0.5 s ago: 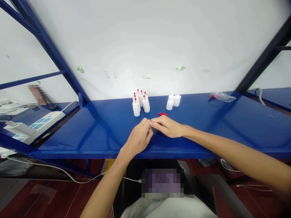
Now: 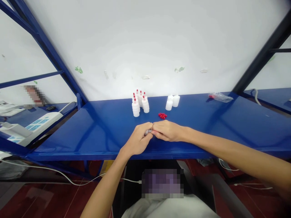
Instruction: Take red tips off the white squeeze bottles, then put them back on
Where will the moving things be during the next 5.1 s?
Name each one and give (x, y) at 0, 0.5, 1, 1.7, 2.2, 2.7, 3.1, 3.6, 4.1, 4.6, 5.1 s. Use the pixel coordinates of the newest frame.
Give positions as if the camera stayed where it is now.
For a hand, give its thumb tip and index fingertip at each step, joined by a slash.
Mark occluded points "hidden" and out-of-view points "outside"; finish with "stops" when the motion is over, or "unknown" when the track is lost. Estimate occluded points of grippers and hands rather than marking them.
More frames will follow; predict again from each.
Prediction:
white nozzle cap: (148, 132) (142, 126) (146, 124) (153, 118) (170, 97) stops
stack of white nozzle caps: (135, 109) (135, 109) (135, 109) (135, 109) (135, 109) (136, 108) (147, 120) (142, 127) (142, 125) (147, 131) (143, 126)
white nozzle cap: hidden hidden hidden hidden hidden hidden hidden hidden hidden (150, 128) (177, 108)
small red tip: (135, 99) (135, 99) (135, 99) (135, 99) (140, 104) (146, 109) (151, 114) (160, 115) (167, 115) hidden hidden
left hand: (152, 132)/(148, 136) (147, 125)/(147, 129) (149, 127)/(149, 121) (152, 126)/(147, 116) (137, 105)/(132, 107) (139, 104)/(134, 103) (154, 120)/(154, 119) (144, 128)/(145, 125) (146, 125)/(143, 123) (155, 133)/(151, 127) (149, 126)/(146, 127)
right hand: (153, 133)/(157, 137) (165, 112)/(169, 115) (169, 117)/(173, 119) (154, 117)/(158, 120) (170, 94)/(173, 98) (165, 95)/(168, 100) (151, 120)/(156, 118) (159, 105)/(164, 113) (169, 117)/(172, 117) (155, 128)/(158, 128) (177, 105)/(181, 109)

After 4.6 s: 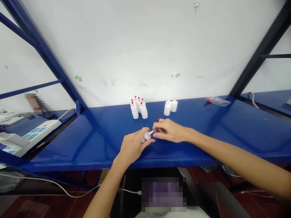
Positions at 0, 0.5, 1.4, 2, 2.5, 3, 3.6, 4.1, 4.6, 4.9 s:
stack of white nozzle caps: (145, 138) (141, 133) (146, 139) (144, 138) (144, 140) (143, 140) (140, 141) (145, 140) stops
white nozzle cap: (148, 135) (176, 114) stops
white nozzle cap: hidden hidden hidden hidden (148, 136) (176, 111) stops
small red tip: hidden (146, 128) (160, 124) (167, 122) hidden hidden hidden hidden hidden hidden
small red tip: hidden hidden hidden hidden hidden (148, 136) (144, 135) (155, 129) (162, 124) (166, 122)
left hand: (154, 140)/(150, 133) (147, 133)/(145, 133) (151, 140)/(154, 132) (153, 139)/(150, 134) (155, 142)/(152, 131) (152, 137)/(143, 144) (144, 141)/(144, 144) (150, 140)/(150, 143) (149, 138)/(151, 136) (150, 138)/(151, 136)
right hand: (154, 135)/(156, 134) (176, 110)/(180, 114) (152, 128)/(162, 135) (169, 123)/(171, 124) (153, 135)/(157, 139) (178, 108)/(181, 113) (160, 123)/(163, 125) (151, 139)/(154, 141) (168, 120)/(172, 122) (168, 123)/(170, 124)

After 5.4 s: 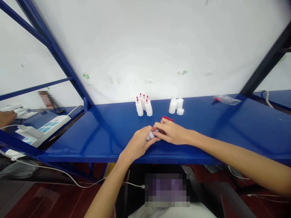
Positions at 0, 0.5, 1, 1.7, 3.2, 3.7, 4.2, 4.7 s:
white nozzle cap: (151, 134) (181, 104) (180, 108) stops
white nozzle cap: hidden hidden hidden hidden (153, 134) (181, 104) stops
small red tip: hidden (151, 130) (156, 130) (172, 119) hidden hidden hidden hidden
left hand: (159, 138)/(157, 134) (152, 131)/(150, 138) (157, 136)/(155, 135) (152, 133)/(153, 132) (155, 137)/(157, 128) (152, 133)/(152, 138) (155, 135)/(155, 135) (156, 137)/(154, 139)
right hand: (155, 134)/(157, 134) (181, 98)/(185, 105) (160, 124)/(166, 126) (171, 116)/(176, 120) (156, 133)/(160, 135) (185, 101)/(186, 105) (175, 106)/(181, 107) (156, 134)/(161, 138)

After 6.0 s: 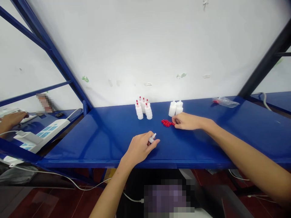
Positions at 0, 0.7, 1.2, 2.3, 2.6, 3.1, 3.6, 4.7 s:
stack of white nozzle caps: (151, 139) (152, 140) (152, 138) (168, 114) (184, 101) hidden hidden hidden
stack of white nozzle caps: (140, 113) (140, 113) (140, 113) (140, 113) (140, 113) (139, 112) (152, 137) (153, 138)
small red tip: (137, 104) (137, 104) (137, 104) (137, 104) (137, 104) (137, 106) (158, 132) (173, 118)
left hand: (158, 140)/(153, 143) (158, 140)/(152, 143) (159, 140)/(153, 143) (147, 120)/(143, 114) (141, 105)/(135, 105) (140, 110)/(137, 109) (156, 138)/(157, 137) (157, 138)/(158, 137)
right hand: (176, 127)/(178, 127) (176, 126)/(177, 127) (175, 124)/(175, 125) (172, 112)/(176, 117) (188, 99)/(189, 104) (181, 100)/(185, 106) (156, 137)/(159, 135) (175, 119)/(174, 120)

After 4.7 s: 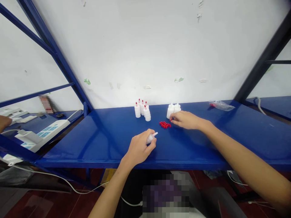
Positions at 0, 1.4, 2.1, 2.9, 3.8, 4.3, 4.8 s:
white nozzle cap: hidden hidden hidden hidden hidden (158, 125) (170, 115)
small red tip: hidden (154, 132) (155, 134) hidden (168, 125) hidden hidden
left hand: (155, 139)/(156, 138) (155, 137)/(154, 138) (156, 140)/(155, 142) (154, 138)/(157, 134) (156, 140)/(157, 137) (156, 139)/(156, 128) (154, 137)/(153, 143)
right hand: (173, 121)/(172, 122) (171, 118)/(173, 121) (154, 137)/(159, 140) (162, 119)/(170, 126) (168, 126)/(171, 127) (161, 123)/(164, 127) (173, 112)/(175, 116)

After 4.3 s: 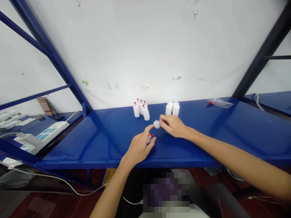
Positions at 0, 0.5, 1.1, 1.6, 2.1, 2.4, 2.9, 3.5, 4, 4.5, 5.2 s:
white nozzle cap: (157, 124) (169, 114) stops
white nozzle cap: hidden hidden hidden hidden hidden hidden (157, 121) (170, 113) stops
small red tip: (152, 136) (152, 135) (152, 133) (159, 129) (164, 126) (168, 124) hidden hidden hidden hidden hidden
small red tip: hidden hidden hidden hidden hidden hidden (151, 133) (154, 136) (157, 135) (162, 131) (169, 126)
left hand: (155, 138)/(155, 127) (153, 136)/(152, 143) (150, 137)/(151, 140) (152, 138)/(157, 137) (155, 137)/(154, 137) (156, 138)/(155, 137) (158, 138)/(153, 128) (155, 139)/(155, 140) (160, 141)/(157, 138) (155, 138)/(155, 141) (157, 139)/(156, 140)
right hand: (160, 122)/(163, 126) (172, 111)/(173, 115) (155, 135)/(157, 134) (157, 127)/(166, 133) (171, 127)/(177, 128) (170, 125)/(174, 127) (162, 120)/(165, 124) (173, 110)/(173, 110) (162, 121)/(166, 121) (154, 134)/(162, 139) (170, 128)/(174, 128)

